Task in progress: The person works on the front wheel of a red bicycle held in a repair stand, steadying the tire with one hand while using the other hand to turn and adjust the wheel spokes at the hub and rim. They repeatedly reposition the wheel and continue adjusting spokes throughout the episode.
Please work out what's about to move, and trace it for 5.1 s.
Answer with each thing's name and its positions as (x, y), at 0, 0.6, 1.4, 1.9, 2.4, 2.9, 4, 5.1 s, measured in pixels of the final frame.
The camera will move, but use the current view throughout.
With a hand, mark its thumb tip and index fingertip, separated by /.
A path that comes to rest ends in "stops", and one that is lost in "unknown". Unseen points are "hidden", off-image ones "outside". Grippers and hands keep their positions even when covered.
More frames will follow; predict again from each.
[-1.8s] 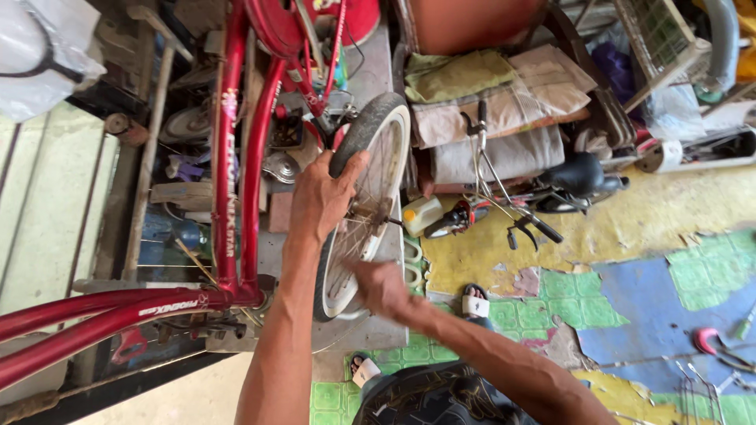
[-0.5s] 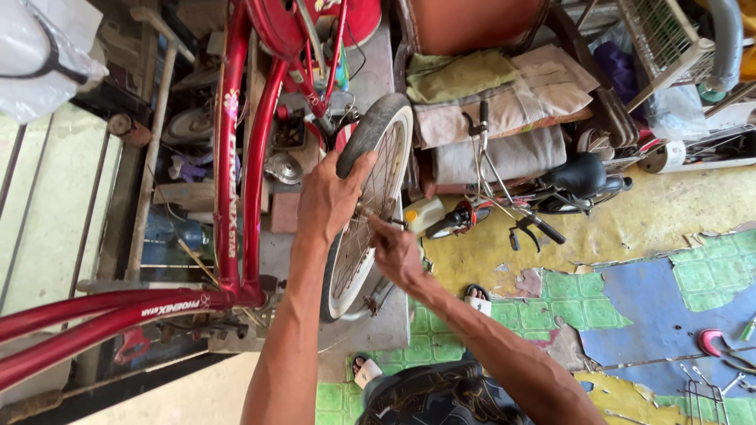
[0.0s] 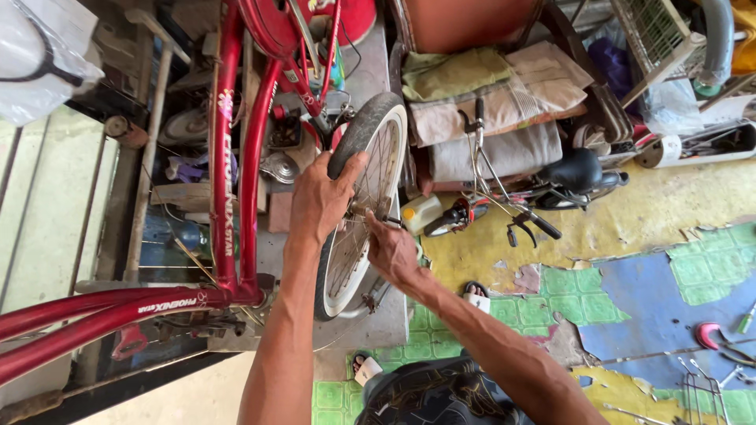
left hand: (362, 158)/(349, 172) (366, 161)/(351, 176) (361, 173)/(343, 191) (354, 172)/(342, 190) (354, 177)/(340, 198) (356, 176)/(341, 194) (359, 163)/(343, 182) (368, 161)/(355, 175)
right hand: (374, 233)/(364, 212) (370, 200)/(375, 180) (374, 171)/(383, 162) (367, 170)/(373, 168) (382, 165)/(384, 169) (373, 164)/(375, 179) (394, 183)/(370, 170) (353, 259)/(343, 249)

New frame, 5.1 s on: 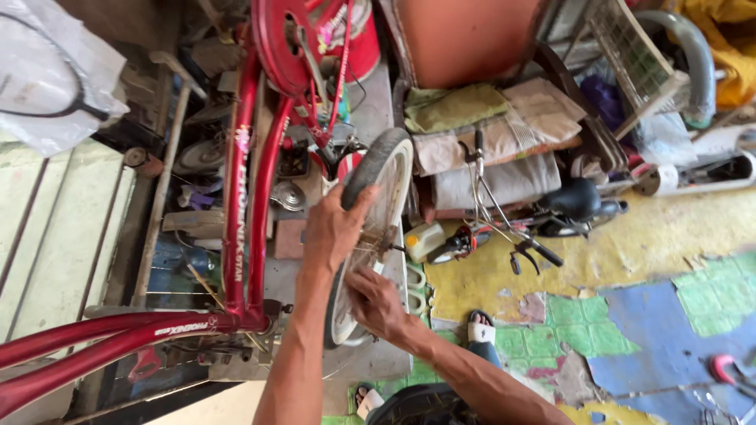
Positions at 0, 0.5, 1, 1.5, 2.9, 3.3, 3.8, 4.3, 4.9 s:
left hand: (373, 190)/(360, 203) (365, 187)/(351, 201) (361, 189)/(348, 199) (365, 188)/(349, 202) (365, 188)/(351, 199) (362, 186)/(349, 205) (372, 183)/(358, 198) (363, 184)/(350, 196) (362, 180)/(351, 196)
right hand: (358, 285)/(347, 275) (370, 283)/(352, 260) (389, 258)/(377, 243) (374, 256)/(360, 238) (364, 264)/(351, 245) (357, 263)/(347, 239) (352, 276)/(345, 275) (355, 273)/(346, 267) (358, 272)/(343, 252)

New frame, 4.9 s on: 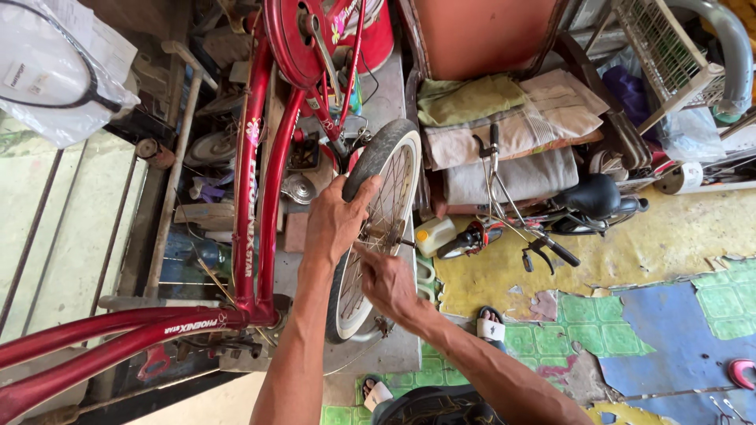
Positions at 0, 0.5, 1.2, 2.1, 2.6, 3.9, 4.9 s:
bicycle wheel with white rim and black tire: (373, 230) (371, 229) (378, 230) (374, 230) (372, 228) (373, 235) (365, 247)
left hand: (375, 176)/(363, 191) (369, 176)/(359, 190) (386, 179)/(370, 190) (372, 178)/(362, 188) (370, 177)/(359, 185) (387, 212)/(359, 209) (344, 225)/(316, 216)
right hand: (369, 268)/(354, 248) (371, 275)/(351, 253) (362, 285)/(357, 276) (365, 313)/(339, 294) (365, 326)/(342, 301) (376, 219)/(387, 213) (395, 247)/(393, 236)

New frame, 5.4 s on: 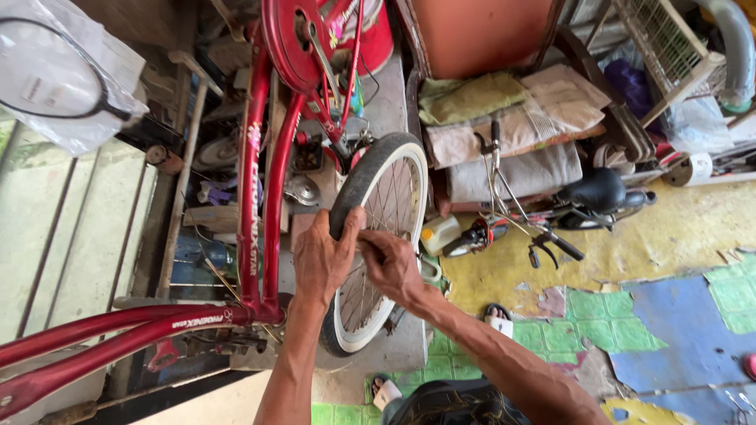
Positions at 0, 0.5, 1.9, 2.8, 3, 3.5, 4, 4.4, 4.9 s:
left hand: (360, 212)/(341, 234) (350, 204)/(336, 221) (355, 196)/(337, 214) (351, 193)/(331, 211) (347, 196)/(341, 216) (351, 195)/(338, 211) (367, 192)/(348, 213) stops
right hand: (366, 248)/(357, 238) (355, 259)/(348, 244) (359, 243)/(353, 240) (377, 257)/(363, 234) (366, 269)/(354, 244) (361, 298)/(342, 275) (375, 252)/(360, 235) (370, 256)/(359, 235) (371, 257)/(352, 237)

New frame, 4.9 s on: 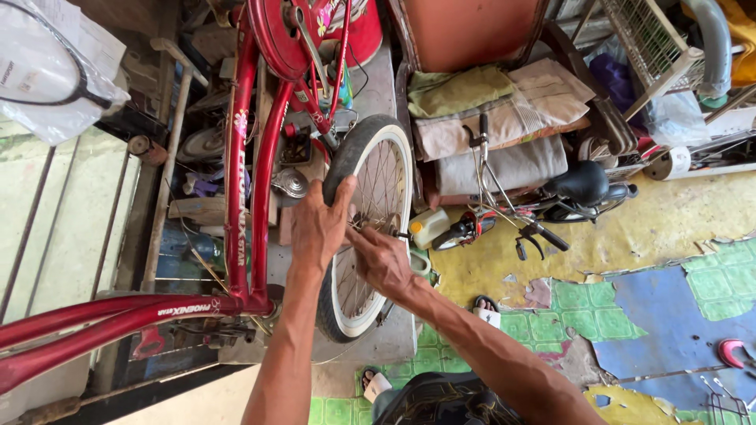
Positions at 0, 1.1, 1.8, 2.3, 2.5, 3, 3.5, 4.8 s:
left hand: (351, 179)/(335, 199) (354, 177)/(342, 200) (352, 178)/(341, 200) (365, 177)/(346, 198) (360, 178)/(346, 197) (351, 171)/(338, 193) (354, 167)/(337, 187) (352, 163)/(334, 176)
right hand: (360, 248)/(342, 229) (378, 274)/(362, 254) (371, 293)/(346, 272) (372, 278)/(354, 274) (369, 288)/(350, 276) (373, 285)/(356, 259) (371, 284)/(355, 258) (364, 291)/(348, 262)

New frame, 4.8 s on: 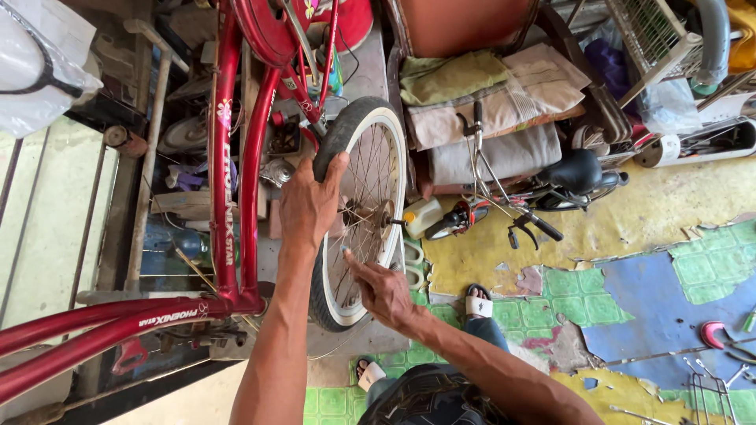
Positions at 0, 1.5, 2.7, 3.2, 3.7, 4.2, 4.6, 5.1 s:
left hand: (344, 154)/(325, 167) (357, 156)/(333, 164) (362, 160)/(338, 173) (358, 159)/(332, 163) stops
right hand: (358, 285)/(341, 256) (373, 280)/(353, 253) (378, 266)/(359, 241) (389, 268)/(382, 242) (381, 260)/(373, 235) (381, 257)/(372, 236) (381, 259)/(372, 239) (375, 286)/(359, 268)

